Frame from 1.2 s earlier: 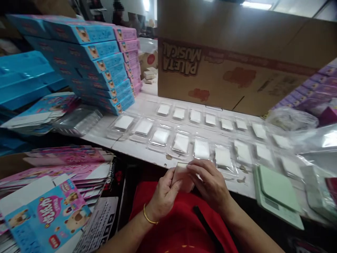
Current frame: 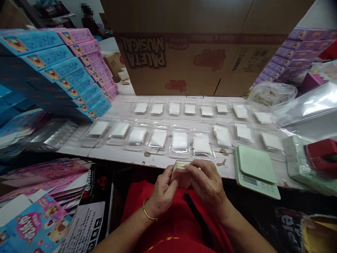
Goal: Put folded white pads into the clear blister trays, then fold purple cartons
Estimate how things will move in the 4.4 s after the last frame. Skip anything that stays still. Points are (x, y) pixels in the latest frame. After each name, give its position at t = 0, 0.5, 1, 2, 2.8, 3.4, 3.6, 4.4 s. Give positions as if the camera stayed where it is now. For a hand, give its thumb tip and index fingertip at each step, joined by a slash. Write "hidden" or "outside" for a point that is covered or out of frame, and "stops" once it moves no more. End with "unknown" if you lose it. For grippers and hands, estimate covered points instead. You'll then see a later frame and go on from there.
stack of white pads: (182, 169) (187, 169) (196, 176) (197, 176) (196, 176) (196, 174) (198, 173) (195, 178)
thin white sheet: hidden hidden hidden hidden hidden (255, 162) (224, 187) hidden
left hand: (180, 179)/(183, 168) (187, 176)/(190, 168) (196, 177)/(197, 169) (200, 178)/(197, 169) (199, 177)/(196, 167) (197, 174)/(197, 167) (199, 174)/(199, 168) (198, 178)/(197, 170)
right hand: (193, 175)/(186, 166) (196, 175)/(189, 173) (261, 155)/(260, 156) (273, 156)/(272, 152) (268, 156)/(264, 157) (272, 160)/(270, 161) (238, 176)/(236, 178) (265, 157)/(267, 150)

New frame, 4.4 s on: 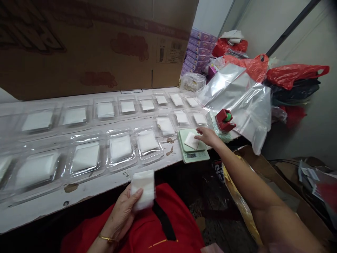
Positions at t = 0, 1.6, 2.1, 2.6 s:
stack of white pads: (143, 188) hidden hidden (56, 211)
folded white pad: (192, 141) outside outside outside
right hand: (196, 137)/(196, 131) outside outside (57, 218)/(81, 185)

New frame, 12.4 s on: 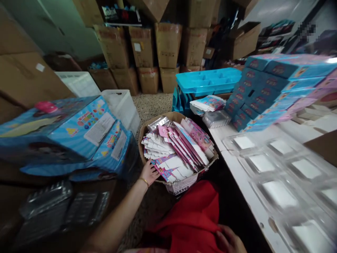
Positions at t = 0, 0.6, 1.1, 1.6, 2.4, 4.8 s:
bundle of flat purple cartons: (171, 167) (175, 167) (172, 162) (175, 163) (147, 210) (206, 176)
left hand: (154, 161)/(158, 161) (164, 159)/(165, 157) (171, 160)/(168, 154) (166, 158)/(167, 155) (135, 208)/(138, 198) (200, 171)/(198, 167)
right hand: (217, 232)/(214, 227) (207, 209)/(204, 207) unknown

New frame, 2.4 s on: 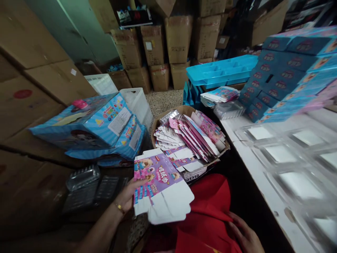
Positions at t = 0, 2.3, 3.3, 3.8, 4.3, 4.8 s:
bundle of flat purple cartons: (160, 183) (212, 156) stops
purple carton: hidden (214, 163) (298, 242) (264, 214) (271, 232) (283, 247)
left hand: (150, 180)/(152, 174) (207, 151)/(205, 149) (284, 226)/(298, 221) (258, 201)/(257, 195) (279, 214)/(288, 205) (300, 233)/(304, 232)
right hand: (232, 223)/(227, 214) outside outside (321, 220)/(303, 219) (305, 233)/(292, 220) outside/(305, 231)

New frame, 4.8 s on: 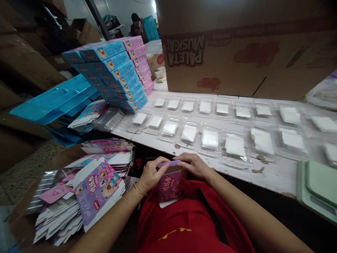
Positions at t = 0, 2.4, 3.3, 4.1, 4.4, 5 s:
purple carton: (172, 183) (173, 182) (158, 170) (174, 166) (171, 166) (181, 178)
clear blister tray with pad: (235, 147) (235, 147) (235, 147) (235, 146) (245, 154) (211, 183)
left hand: (169, 166)/(172, 162) (170, 172)/(174, 165) (140, 170)/(136, 156) (171, 186)/(166, 155) (171, 185)/(166, 153) (171, 199)/(177, 161)
right hand: (180, 164)/(173, 160) (196, 172)/(194, 170) (193, 172)/(181, 181) (249, 154)/(248, 155) (263, 160)/(257, 157) (212, 158)/(206, 159)

